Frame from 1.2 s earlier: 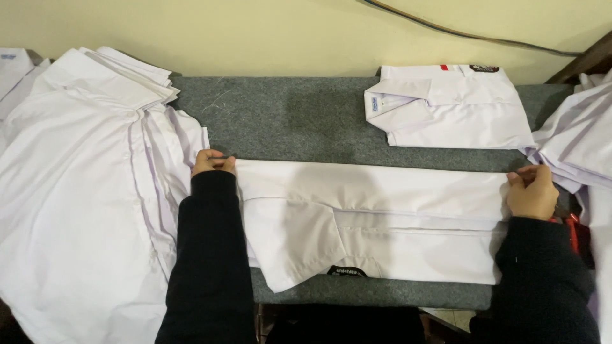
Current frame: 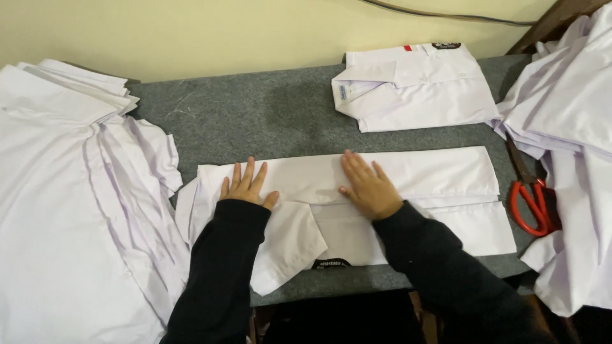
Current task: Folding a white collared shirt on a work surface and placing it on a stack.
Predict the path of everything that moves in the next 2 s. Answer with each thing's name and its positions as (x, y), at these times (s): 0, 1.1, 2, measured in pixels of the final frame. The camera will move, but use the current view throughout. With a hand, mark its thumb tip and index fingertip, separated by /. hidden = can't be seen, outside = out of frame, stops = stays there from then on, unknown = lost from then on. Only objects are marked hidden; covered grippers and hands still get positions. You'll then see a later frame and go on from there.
white collared shirt: (349, 210) (351, 213) (324, 211)
left hand: (277, 194)/(264, 166) (253, 183)/(216, 165) (139, 268)/(153, 263)
right hand: (338, 187)/(341, 158) (434, 170)/(464, 151) (368, 148)/(371, 122)

